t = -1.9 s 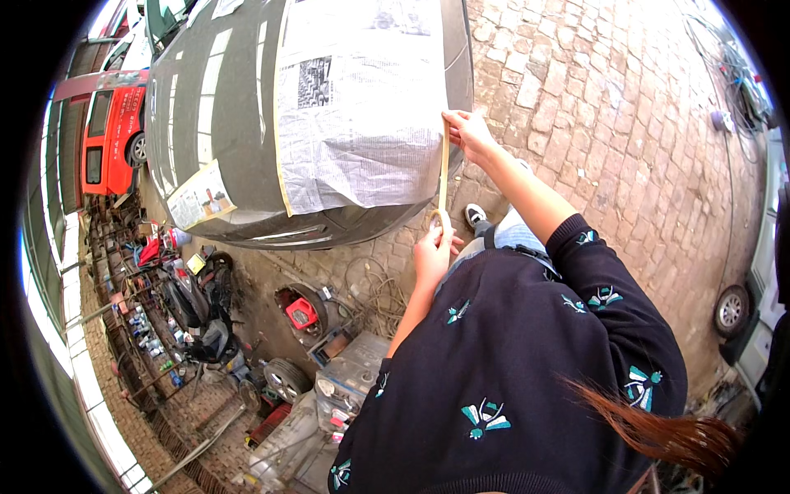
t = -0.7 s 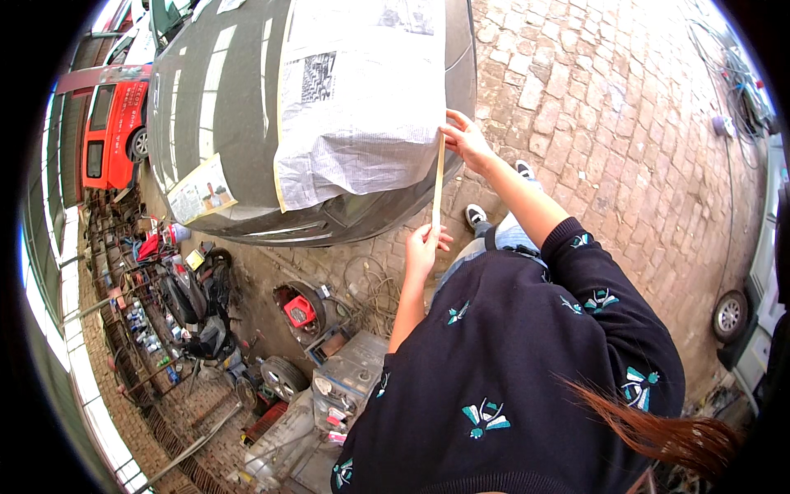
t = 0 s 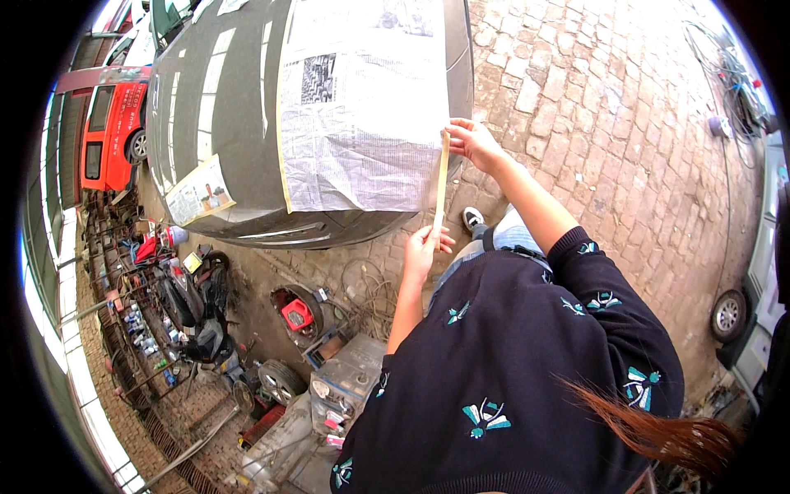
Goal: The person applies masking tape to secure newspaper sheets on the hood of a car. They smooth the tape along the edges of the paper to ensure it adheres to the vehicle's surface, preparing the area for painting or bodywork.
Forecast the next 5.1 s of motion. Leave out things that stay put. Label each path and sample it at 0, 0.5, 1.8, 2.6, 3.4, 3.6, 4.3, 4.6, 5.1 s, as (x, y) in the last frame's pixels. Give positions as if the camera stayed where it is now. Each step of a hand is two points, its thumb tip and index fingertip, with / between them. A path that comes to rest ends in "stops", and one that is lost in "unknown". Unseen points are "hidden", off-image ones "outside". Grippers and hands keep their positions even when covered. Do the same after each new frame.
left hand: (437, 228)/(446, 231) (448, 236)/(458, 240) (443, 234)/(452, 237) (443, 237)/(451, 240) (438, 238)/(445, 244) (439, 239)/(447, 245) (441, 240)/(448, 246) (441, 241)/(448, 246) (448, 239)/(449, 248)
right hand: (446, 126)/(442, 122) (443, 128)/(441, 128) (451, 130)/(436, 153) (443, 192)/(439, 193) (441, 200)/(442, 198) (438, 202)/(434, 197) (436, 222)/(436, 219) (439, 225)/(439, 222) (436, 226)/(444, 225)

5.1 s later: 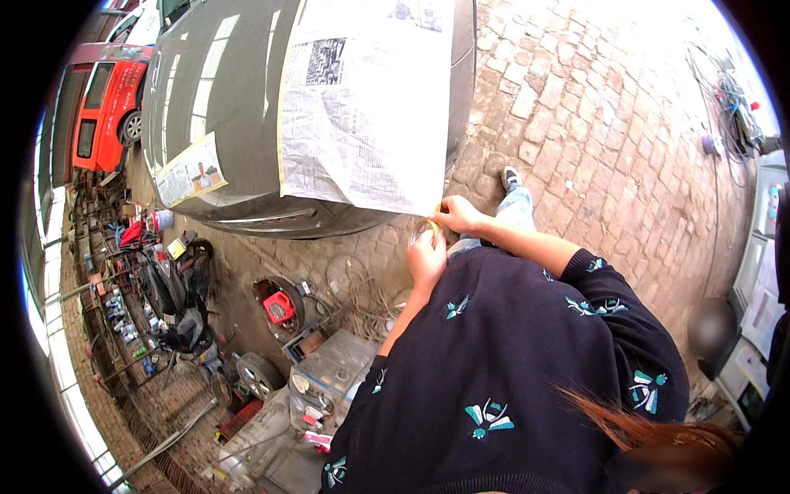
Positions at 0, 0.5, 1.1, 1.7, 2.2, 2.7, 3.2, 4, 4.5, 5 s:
roll of masking tape: (426, 235) (434, 228) (452, 196) (515, 114) (489, 78) (478, 43) (488, 7) outside (497, 13) (470, 7)
left hand: (441, 231)/(441, 241) (449, 231)/(451, 234) (466, 211)/(467, 207) (536, 131)/(532, 125) (513, 93)/(511, 90) (503, 57)/(495, 51) (512, 12)/(506, 11) (514, 1)/(511, 4) (513, 14)/(513, 19) outside/(475, 11)
right hand: (430, 217)/(436, 217) (430, 219)/(428, 229) (470, 172)/(459, 173) (542, 110)/(538, 103) (514, 73)/(512, 69) (507, 36)/(504, 35) outside outside (509, 4)/(511, 10) outside

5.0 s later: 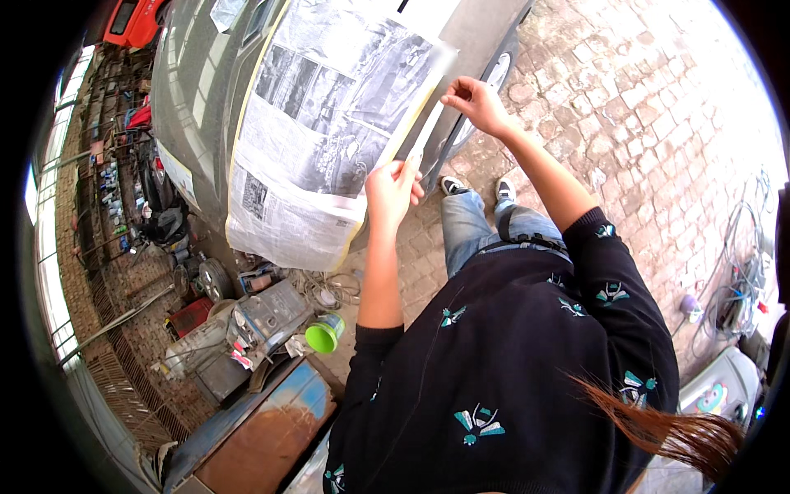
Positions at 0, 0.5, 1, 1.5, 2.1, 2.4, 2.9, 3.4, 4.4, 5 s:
roll of masking tape: (411, 169) (413, 132) (410, 131) (431, 128) (434, 121) (429, 118) (475, 177) (426, 184) (392, 195) (383, 197)
left hand: (415, 158)/(418, 172) (418, 118)/(426, 128) (413, 119)/(422, 130) (457, 127)/(449, 137) (462, 122)/(453, 128) (453, 118)/(450, 129) (496, 196)/(487, 192) (441, 201)/(442, 201) (404, 218)/(405, 215) (411, 221)/(404, 218)
right hand: (444, 99)/(453, 98) (439, 69)/(451, 67) (429, 85)/(458, 65) (424, 91)/(456, 71) (422, 90)/(453, 72) (423, 89)/(452, 71) (436, 75)/(459, 72) (448, 60)/(468, 71) (405, 174)/(404, 169) (401, 164)/(402, 167)

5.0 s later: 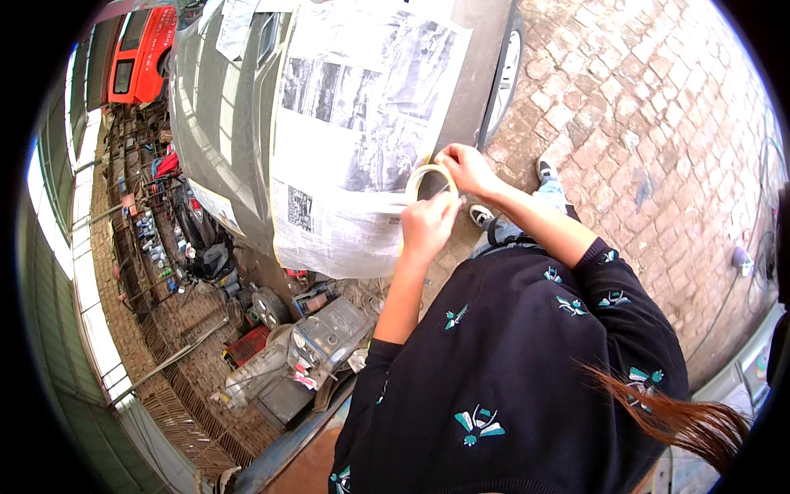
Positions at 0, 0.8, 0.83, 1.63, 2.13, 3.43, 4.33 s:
roll of masking tape: (431, 186) (418, 170) (418, 169) (405, 186) (404, 207) (435, 227) (427, 239)
left hand: (464, 205)/(456, 204) (434, 164)/(425, 155) (435, 163)/(425, 154) (428, 185)/(407, 171) (425, 206)/(410, 190) (444, 242)/(448, 237) (448, 247)/(447, 243)
right hand: (441, 153)/(443, 157) (452, 155)/(434, 149) (452, 155)/(437, 142) (458, 117)/(458, 121) (437, 118)/(460, 120) (453, 206)/(452, 200) (442, 215)/(449, 209)

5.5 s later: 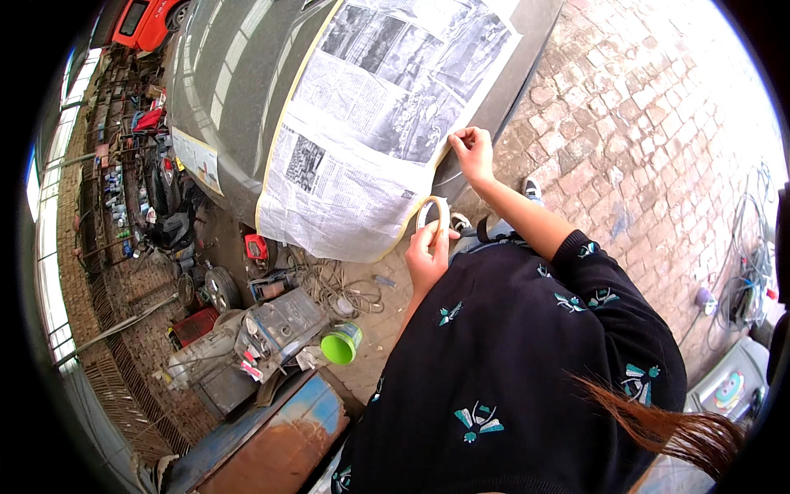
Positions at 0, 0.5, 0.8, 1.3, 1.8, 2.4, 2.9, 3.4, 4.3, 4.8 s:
roll of masking tape: (433, 219) (418, 237) (423, 263) (424, 297) (412, 286) (415, 288) (430, 285) (424, 279) (438, 278) (419, 269)
newspaper sheet with taped edges: (367, 119) (373, 114) (378, 112) (365, 129) (369, 127) (366, 139) (366, 150) (359, 158) (359, 168) (359, 168)
left hand: (443, 232)/(447, 228) (425, 252)/(430, 250) (426, 278)/(431, 275) (430, 310)/(434, 307) (415, 301)/(420, 299) (419, 302)/(423, 299) (435, 299)/(438, 295) (428, 294)/(430, 288) (434, 291)/(442, 283) (438, 282)/(434, 272)
right hand: (450, 136)/(458, 137) (457, 130)/(477, 134) (469, 129)/(466, 141) (449, 133)/(442, 140) (442, 133)/(438, 132) (444, 152)/(441, 149) (447, 149)/(440, 149) (432, 176)/(431, 172) (448, 266)/(440, 250) (446, 275)/(445, 267)

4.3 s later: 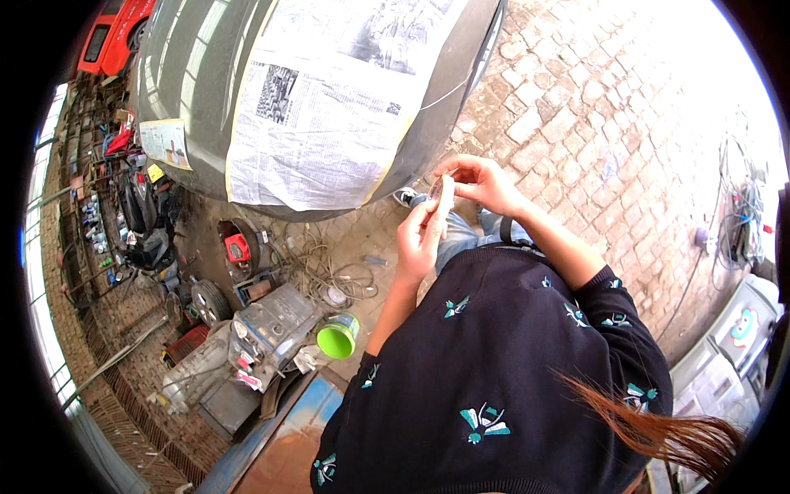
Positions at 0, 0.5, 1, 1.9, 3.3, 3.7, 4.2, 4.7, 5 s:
roll of masking tape: (441, 198) (416, 195) (423, 204) (436, 156) (424, 151) (425, 151) (428, 151) (427, 178) (415, 180)
newspaper sheet with taped edges: (338, 74) (338, 74) (338, 74) (338, 74) (332, 77) (334, 76) (334, 78) (330, 96) (325, 99)
left hand: (438, 214)/(445, 205) (440, 207)/(434, 195) (436, 206)/(433, 195) (415, 137)/(418, 127) (405, 133)/(411, 129) (403, 133)/(409, 137) (409, 137)/(412, 138) (404, 159)/(408, 154) (391, 169)/(396, 171)
right hand: (450, 185)/(437, 169) (448, 196)/(446, 187) (448, 201)/(451, 196) (433, 97)/(431, 99) (414, 103)/(428, 94) (411, 105)/(414, 108) (428, 69)/(421, 76) (420, 109)/(419, 111) (406, 137)/(405, 139)

